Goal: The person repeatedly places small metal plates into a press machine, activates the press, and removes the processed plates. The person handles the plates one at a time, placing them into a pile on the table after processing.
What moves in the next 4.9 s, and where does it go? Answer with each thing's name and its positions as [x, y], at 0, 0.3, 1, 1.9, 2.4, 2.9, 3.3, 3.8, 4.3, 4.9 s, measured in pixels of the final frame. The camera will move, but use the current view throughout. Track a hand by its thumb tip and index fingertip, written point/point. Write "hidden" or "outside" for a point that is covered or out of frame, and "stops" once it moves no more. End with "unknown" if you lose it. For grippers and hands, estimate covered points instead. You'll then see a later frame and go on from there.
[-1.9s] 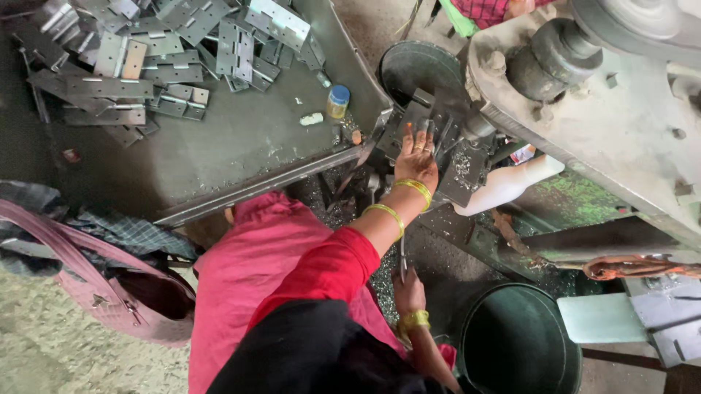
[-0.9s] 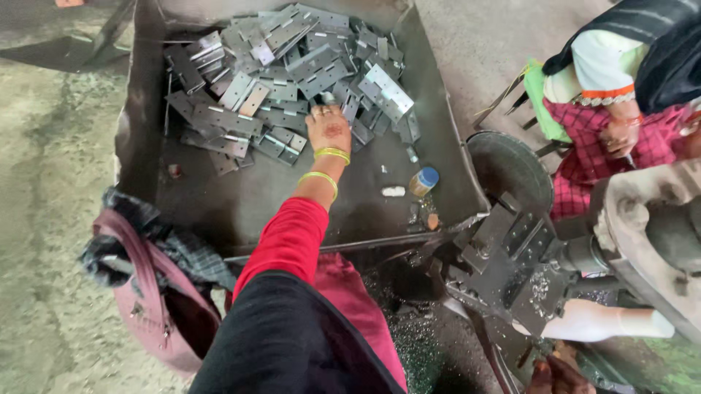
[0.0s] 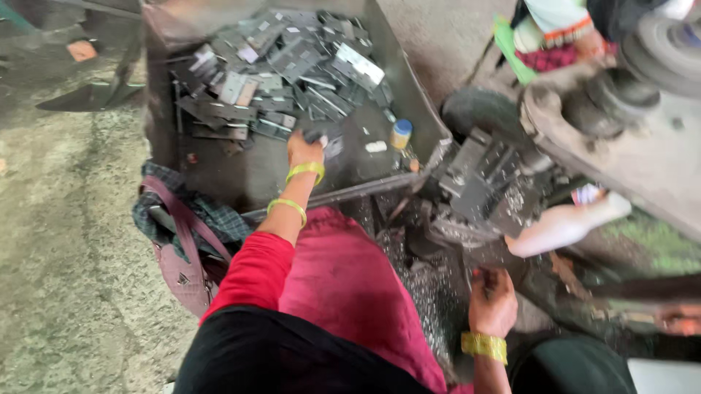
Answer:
bent metal press lever: [464, 268] [464, 270] [457, 275] [452, 282] [462, 282] [441, 294] [462, 294] [469, 284] [452, 292] [442, 293]
steel hinge: [322, 139] [449, 131] [468, 205] [480, 181] [488, 174] [486, 164] [478, 194] [498, 177] [478, 195] [481, 185]
left hand: [323, 136]/[305, 127] [437, 168]/[449, 156] [459, 234]/[468, 212] [469, 211]/[467, 195] [474, 207]/[475, 190] [476, 197]/[475, 180] [463, 230]/[465, 205] [494, 208]/[491, 206] [466, 216]/[462, 206] [465, 213]/[466, 198]
right hand: [479, 273]/[484, 270] [472, 280]/[477, 277] [453, 285]/[464, 280] [443, 299]/[454, 307] [447, 302]/[459, 305] [441, 310]/[452, 313] [480, 294]/[492, 283] [464, 291]/[478, 281] [440, 302]/[452, 305] [440, 306]/[451, 310]

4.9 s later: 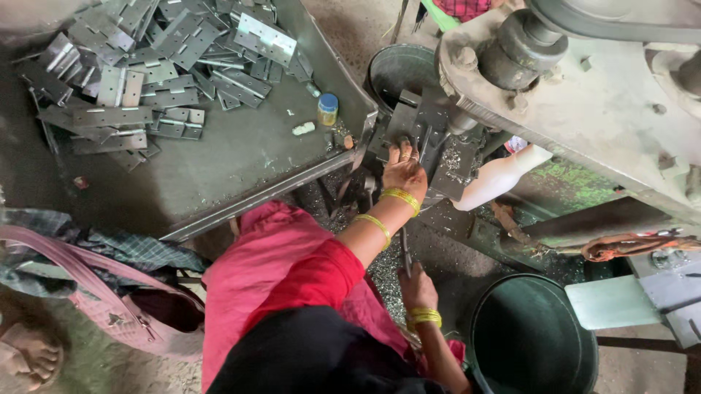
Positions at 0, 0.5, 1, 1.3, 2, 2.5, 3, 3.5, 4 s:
bent metal press lever: [405, 252] [418, 241] [411, 250] [411, 251] [416, 240] [421, 230] [421, 230] [421, 230] [426, 229]
steel hinge: [425, 137] [431, 134] [426, 115] [431, 128] stops
steel hinge: hidden hidden hidden hidden hidden [272, 125] [226, 143] [408, 173] [421, 160]
steel hinge: [265, 39] [265, 39] [265, 39] [265, 39] [277, 57] [264, 77] [240, 111] stops
left hand: [415, 168]/[413, 153] [416, 158]/[418, 137] [415, 138]/[415, 114] [398, 153]/[402, 133] [297, 58]/[297, 46] [292, 139]/[279, 115] [240, 143]/[242, 136] [399, 152]/[395, 135] [418, 175]/[415, 162]

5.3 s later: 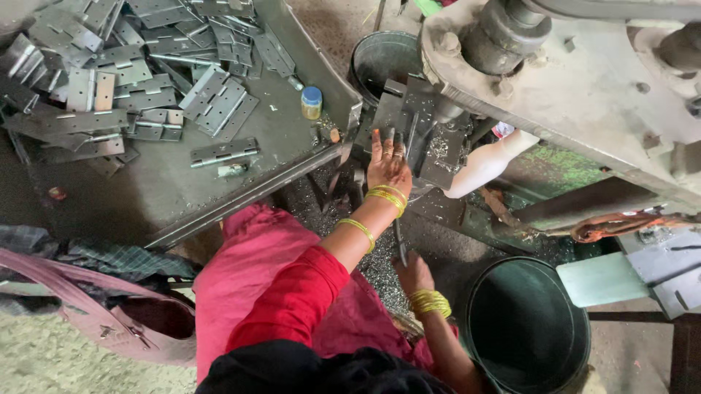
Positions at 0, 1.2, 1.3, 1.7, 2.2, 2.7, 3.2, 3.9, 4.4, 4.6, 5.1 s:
bent metal press lever: [400, 243] [392, 237] [399, 229] [399, 235] [405, 240] [400, 242] [403, 241] [401, 254] [403, 244] [403, 244] [411, 236]
steel hinge: [410, 131] [390, 136] [399, 147] [408, 140] [407, 156] [405, 143] [415, 125] [415, 113] [417, 118] stops
steel hinge: [223, 153] [223, 153] [223, 153] [223, 153] [223, 153] [223, 153] [223, 153] [223, 153] [213, 160] [211, 149] [357, 239]
left hand: [399, 166]/[396, 149] [379, 163]/[376, 136] [378, 187]/[371, 161] [400, 153]/[399, 145] [394, 177]/[397, 157] [397, 173]/[396, 156] [401, 162]/[401, 142] [408, 144]/[407, 125] [226, 146]/[225, 137] [242, 142]/[242, 134] [364, 210]/[361, 202]
right hand: [392, 259]/[403, 260] [387, 254]/[401, 245] [392, 242]/[406, 233] [391, 240]/[402, 232] [393, 252]/[412, 239] [397, 262]/[410, 259] [394, 265]/[406, 263] [395, 271]/[406, 270] [435, 233]/[444, 226] [415, 232]/[422, 219] [372, 232]/[369, 214]

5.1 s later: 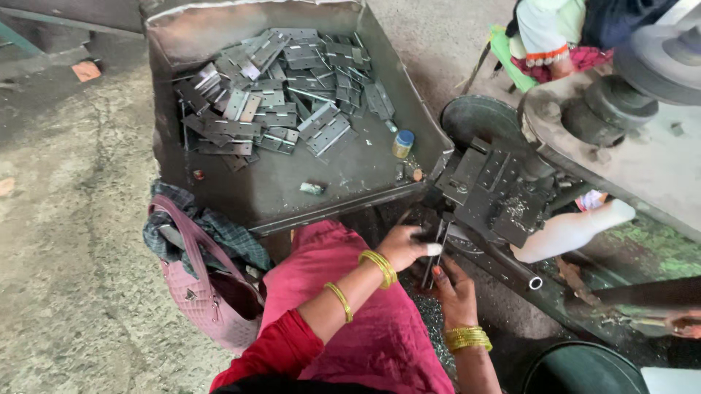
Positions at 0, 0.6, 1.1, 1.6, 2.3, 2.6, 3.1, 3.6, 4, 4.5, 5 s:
bent metal press lever: [480, 272] [490, 270] [458, 302] [465, 293] [457, 299] [473, 288] [483, 299] [485, 282] [468, 297] [474, 285] [463, 289]
steel hinge: [435, 254] [487, 218] [495, 200] [503, 194] [508, 179] [497, 177] [505, 191] [496, 208] [494, 205] [501, 188] [501, 181]
left hand: [434, 248]/[432, 241] [467, 244]/[470, 230] [467, 235]/[478, 217] [479, 227]/[485, 210] [490, 208]/[492, 193] [480, 217]/[487, 197] [513, 228]/[512, 222] [472, 238]/[475, 219] [475, 228]/[476, 209] [479, 219]/[483, 199] [487, 212]/[488, 197]
right hand: [437, 269]/[437, 253] [489, 298]/[493, 292] [445, 335]/[459, 332] [450, 320]/[462, 324] [444, 321]/[456, 328] [472, 313]/[489, 306] [494, 296]/[503, 291] [467, 306]/[478, 302] [450, 317]/[460, 323] stops

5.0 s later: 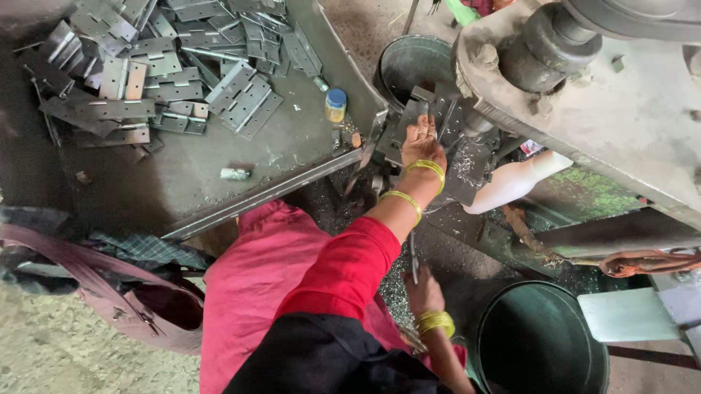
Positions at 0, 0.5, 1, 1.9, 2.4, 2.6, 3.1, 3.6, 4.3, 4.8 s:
bent metal press lever: [414, 257] [426, 255] [426, 255] [456, 282] [462, 277] [465, 263] [447, 258] [432, 253] stops
steel hinge: [442, 118] [455, 129] [455, 129] [455, 129] [455, 129] [455, 129] [455, 129] hidden hidden hidden
steel hinge: [246, 103] [261, 111] [278, 128] [395, 108] [398, 111] [405, 104] [434, 177] [439, 149] [446, 149] [452, 119]
steel hinge: [229, 86] [235, 105] [257, 112] stops
steel hinge: [261, 115] [280, 124] [295, 132] stops
left hand: [433, 152]/[432, 135] [286, 139]/[267, 116] [289, 142]/[261, 126] [389, 132]/[402, 117] [389, 135]/[400, 117] [392, 153]/[404, 138] [418, 200]/[423, 181] [420, 177]/[421, 154] [433, 170]/[434, 148] [436, 156]/[438, 133]
right hand: [412, 270]/[421, 271] [471, 257]/[475, 251] [460, 237]/[466, 231] [449, 249]/[453, 241] [448, 251]/[450, 245] [448, 248]/[451, 244] [423, 260]/[439, 247] [412, 273]/[425, 273] stops

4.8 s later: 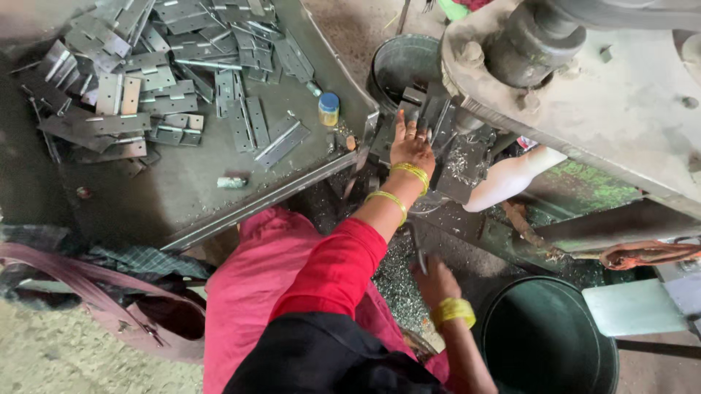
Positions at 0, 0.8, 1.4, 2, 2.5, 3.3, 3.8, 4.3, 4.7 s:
bent metal press lever: [419, 252] [416, 270] [422, 245] [420, 246] [412, 255] [408, 252] [408, 252] [408, 252] [420, 247]
steel hinge: [436, 118] [427, 134] [426, 156] [430, 138] [436, 125] [429, 127] stops
steel hinge: [250, 124] [250, 124] [250, 124] [250, 124] [250, 124] [250, 124] [263, 121] [385, 169] [418, 176]
left hand: [424, 156]/[426, 133] [434, 173]/[443, 151] [412, 179]/[410, 167] [420, 167]/[417, 153] [425, 157]/[423, 138] [362, 158]/[358, 144] [260, 127]/[249, 125] [362, 174]/[361, 159] [407, 195]/[406, 184]
right hand: [413, 271]/[426, 271] [439, 242]/[444, 234] [410, 252]/[430, 240] [414, 262]/[426, 263] [410, 264]/[423, 267] [428, 264]/[451, 250] [463, 240]/[474, 231] [433, 231]/[440, 224] [409, 248]/[433, 227]

